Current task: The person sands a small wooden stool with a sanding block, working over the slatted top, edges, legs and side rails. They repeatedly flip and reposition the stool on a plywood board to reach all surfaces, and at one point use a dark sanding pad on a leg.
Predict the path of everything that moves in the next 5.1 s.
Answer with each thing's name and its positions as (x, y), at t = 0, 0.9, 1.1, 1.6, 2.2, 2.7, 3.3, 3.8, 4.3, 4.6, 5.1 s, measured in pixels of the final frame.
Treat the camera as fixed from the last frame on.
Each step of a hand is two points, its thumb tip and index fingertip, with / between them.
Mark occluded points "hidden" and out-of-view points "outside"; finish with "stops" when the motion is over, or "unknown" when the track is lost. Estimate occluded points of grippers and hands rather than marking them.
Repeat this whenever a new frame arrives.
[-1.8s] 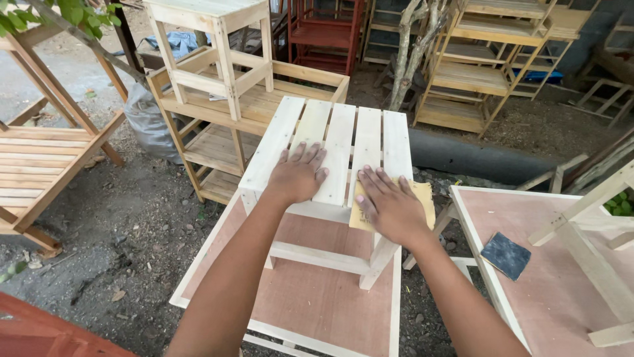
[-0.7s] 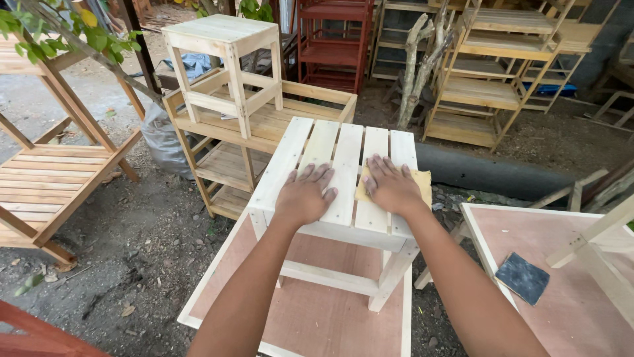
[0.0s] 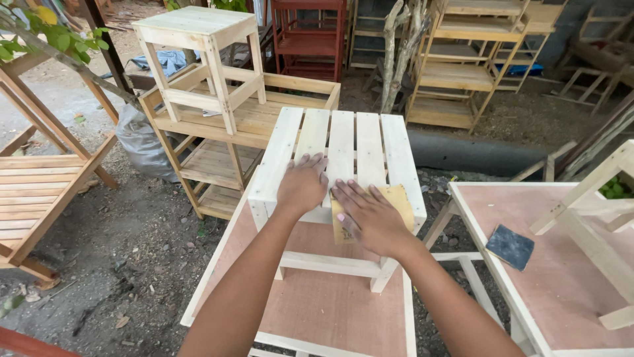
yellow-backed sandpaper with dark grit side: (372, 211) (329, 155) (333, 153) (326, 170) (325, 164) (330, 130) (329, 142) (329, 139) (332, 134) (346, 140) (355, 148)
left hand: (323, 176)/(325, 160) (345, 167)/(329, 138) (348, 175)/(340, 152) (350, 184)/(361, 166) (351, 181)/(352, 158) (356, 134)/(353, 117) (358, 147)/(354, 131) (370, 139)/(356, 126) (371, 139)/(354, 125) (379, 154)/(377, 139) (386, 161)/(393, 148)
right hand: (339, 216)/(336, 187) (331, 145)/(333, 112) (346, 153)/(339, 111) (363, 160)/(366, 141) (368, 163)/(368, 144) (371, 160)/(371, 142) (371, 161)/(373, 143) (372, 160)/(375, 142) (371, 161)/(373, 140) (392, 158)/(401, 142) (403, 159)/(405, 144)

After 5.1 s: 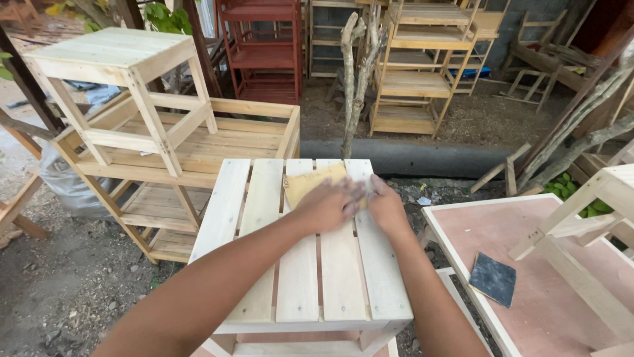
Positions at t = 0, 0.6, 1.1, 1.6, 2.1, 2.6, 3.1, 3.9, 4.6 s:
small slatted wooden stool: (300, 253) (300, 253) (300, 253) (300, 253) (300, 253) (299, 253) (297, 243) (300, 259) (304, 266)
yellow-backed sandpaper with dark grit side: (319, 188) (329, 208) (330, 193) (210, 220) (219, 240) (249, 270) (204, 260) (196, 187) (222, 174)
left hand: (355, 203)/(362, 185) (365, 226)/(371, 198) (371, 207)/(377, 181) (255, 215)/(251, 191) (255, 234)/(259, 212) (307, 284)/(284, 246) (220, 286)/(207, 264) (218, 206)/(202, 177) (242, 175)/(214, 150)
right hand: (373, 193)/(373, 175) (378, 195)/(374, 188) (378, 195)/(373, 197) (366, 189)/(374, 177) (371, 194)/(371, 189) (400, 254)/(376, 247) (377, 289)/(366, 277) (392, 249)/(372, 248) (381, 223)/(356, 232)

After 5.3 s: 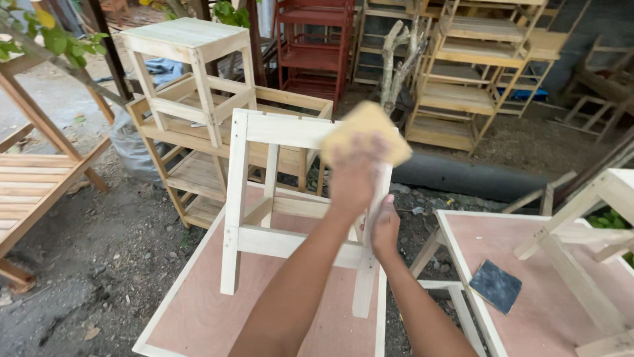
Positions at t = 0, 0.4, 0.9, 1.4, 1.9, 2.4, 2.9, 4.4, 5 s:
yellow-backed sandpaper with dark grit side: (366, 141) (379, 159) (378, 165) (379, 160) (383, 129) (380, 203) (386, 194) (261, 226) (360, 202)
left hand: (373, 166)/(373, 143) (388, 183)/(398, 157) (394, 190)/(397, 163) (394, 188)/(396, 165) (397, 156)/(405, 135) (383, 219)/(390, 193) (395, 220)/(388, 186) (285, 225)/(283, 221) (358, 194)/(360, 194)
right hand: (391, 196)/(369, 205) (399, 198)/(380, 202) (399, 195)/(384, 204) (401, 196)/(382, 209) (403, 198)/(377, 209) (414, 219)/(390, 206) (423, 230)/(388, 217) (381, 220)/(374, 218) (372, 227)/(399, 206)

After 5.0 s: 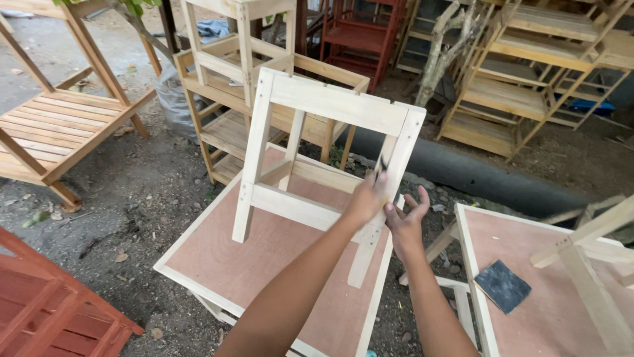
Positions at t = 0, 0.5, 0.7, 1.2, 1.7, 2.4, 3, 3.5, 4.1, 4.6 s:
small slatted wooden stool: (329, 167) (324, 174) (323, 170) (317, 174) (312, 163) (299, 167) (332, 187) (330, 177) (326, 183) (325, 183)
yellow-backed sandpaper with dark grit side: (381, 178) (380, 198) (378, 164) (379, 181) (324, 198) (266, 200) (269, 181) (203, 85) (299, 89) (304, 100)
left hand: (381, 170)/(383, 171) (377, 177)/(382, 178) (374, 144)/(381, 145) (407, 194)/(377, 182) (335, 210)/(323, 187) (276, 193)/(274, 179) (245, 151)/(270, 165) (221, 105)/(199, 87) (313, 100)/(312, 79) (319, 114)/(320, 91)
right hand: (390, 204)/(421, 189) (385, 210)/(421, 192) (385, 205)/(419, 187) (380, 222)/(400, 195) (407, 211)/(403, 210) (400, 193)/(380, 187) (426, 181)/(413, 181) (408, 160)/(401, 169) (406, 166)/(394, 177) (407, 171)/(391, 178)

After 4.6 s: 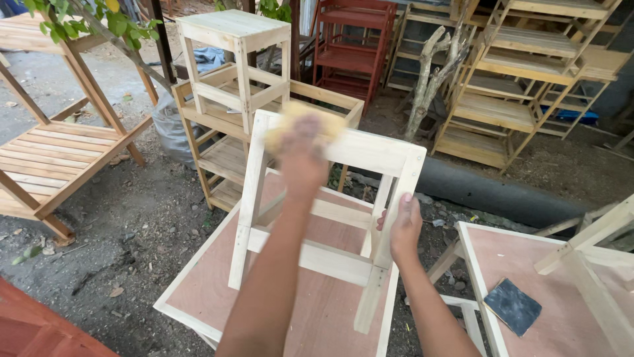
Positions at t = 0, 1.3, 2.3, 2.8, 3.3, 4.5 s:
small slatted wooden stool: (329, 210) (318, 208) (317, 209) (312, 205) stops
yellow-backed sandpaper with dark grit side: (305, 131) (374, 145) (356, 142) (392, 152) (396, 163) (390, 180)
left hand: (320, 143)/(320, 121) (388, 159)/(385, 132) (374, 157)/(376, 138) (403, 178)/(417, 153) (405, 197)/(421, 169) (398, 206)/(414, 181)
right hand: (409, 196)/(393, 203) (405, 187)/(393, 186) (410, 193)/(390, 191) (404, 190)/(393, 182) (405, 200)/(394, 187) (396, 205)/(391, 195)

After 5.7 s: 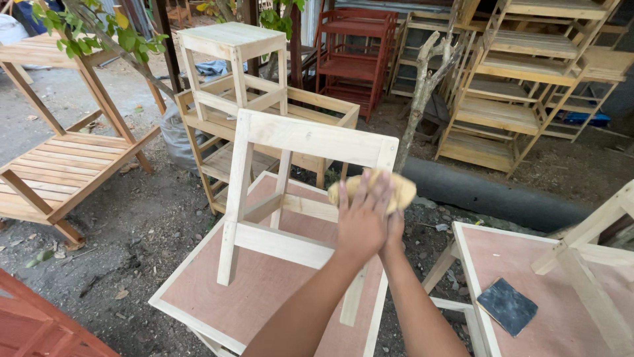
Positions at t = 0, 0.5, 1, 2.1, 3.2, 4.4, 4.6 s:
small slatted wooden stool: (305, 208) (305, 218) (307, 213) (308, 213) (309, 204) (320, 220) (311, 217)
yellow-backed sandpaper with dark grit side: (372, 191) (216, 150) (358, 174) (302, 145) (337, 147) (251, 165) (232, 182)
left hand: (388, 208)/(391, 183) (206, 168)/(204, 157) (365, 194)/(368, 166) (320, 168)/(314, 145) (346, 171)/(344, 143) (275, 184)/(261, 160) (252, 200)/(241, 175)
right hand: (396, 200)/(384, 186) (394, 208)/(367, 212) (389, 198)/(374, 196) (382, 181)/(372, 194) (396, 175)/(373, 182) (405, 234)/(384, 236) (376, 269)/(367, 260)

